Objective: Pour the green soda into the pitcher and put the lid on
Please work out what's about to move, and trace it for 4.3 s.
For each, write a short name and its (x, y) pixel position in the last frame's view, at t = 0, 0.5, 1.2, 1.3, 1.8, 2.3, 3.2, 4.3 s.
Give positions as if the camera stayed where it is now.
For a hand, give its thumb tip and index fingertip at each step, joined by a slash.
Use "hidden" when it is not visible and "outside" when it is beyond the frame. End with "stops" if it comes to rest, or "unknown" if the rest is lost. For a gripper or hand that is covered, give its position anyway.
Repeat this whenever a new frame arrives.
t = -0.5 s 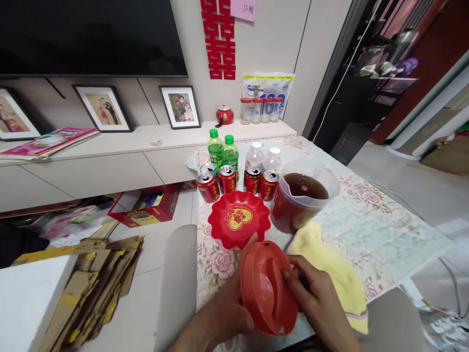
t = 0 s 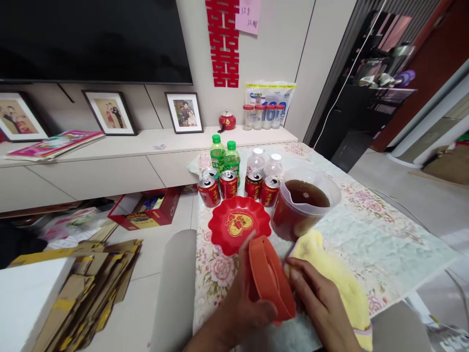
orange pitcher lid: (271, 279) (293, 260) (280, 279) (278, 277) (314, 269) (314, 183) (312, 184) (311, 187)
left hand: (278, 313)/(258, 235) (280, 300)/(259, 231) outside/(262, 227) outside/(264, 228) (307, 261)/(298, 233) (295, 275)/(304, 252) (297, 287)/(312, 264) (297, 291)/(313, 267)
right hand: (290, 272)/(281, 267) (303, 281)/(309, 251) (296, 280)/(281, 270) (295, 282)/(289, 264) (339, 268)/(330, 254) (325, 179)/(326, 184) (315, 178)/(321, 182) (313, 184)/(312, 184)

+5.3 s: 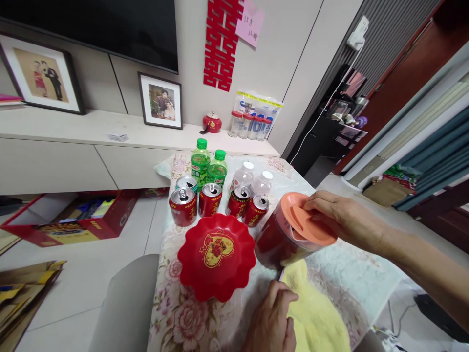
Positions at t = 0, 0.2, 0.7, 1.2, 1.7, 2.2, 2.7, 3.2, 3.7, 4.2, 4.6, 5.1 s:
orange pitcher lid: (308, 219) (307, 218) (306, 218) (302, 216) (305, 218) (305, 218) (305, 219) (305, 220) (306, 218) (305, 217) (300, 215) (299, 215)
left hand: (281, 334)/(298, 303) (282, 336)/(298, 304) (279, 325)/(293, 290) (301, 252)/(271, 211) (298, 251)/(272, 212) (296, 252)/(271, 211) (299, 252)/(272, 212) (297, 253)/(272, 212) (299, 253)/(272, 212) (297, 253)/(272, 212) (298, 251)/(272, 213) (302, 252)/(273, 212)
right hand: (315, 213)/(304, 217) (305, 233)/(298, 214) (302, 244)/(296, 219) (292, 232)/(302, 226) (310, 245)/(298, 224) (307, 219)/(295, 217) (306, 222)/(294, 216) (307, 223)/(294, 215) (320, 218)/(309, 205) (343, 268)/(341, 247) (306, 214)/(295, 212) (297, 216)/(290, 216)

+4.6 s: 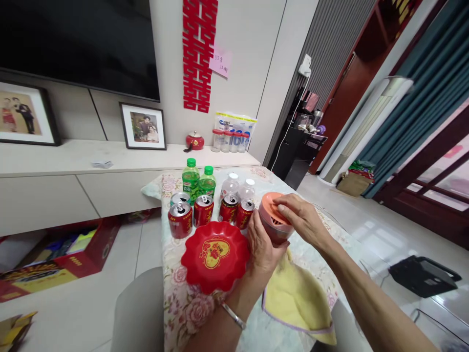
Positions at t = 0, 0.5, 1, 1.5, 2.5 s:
yellow cloth: (297, 296) (297, 296) (297, 296) (293, 290) (269, 338)
left hand: (282, 240)/(256, 210) (285, 239)/(257, 210) (282, 242)/(255, 211) (266, 272)/(260, 241) (258, 350)/(249, 327)
right hand: (279, 205)/(272, 206) (273, 208)/(269, 209) (308, 207)/(303, 201) (295, 294)/(288, 262) (275, 319)/(266, 304)

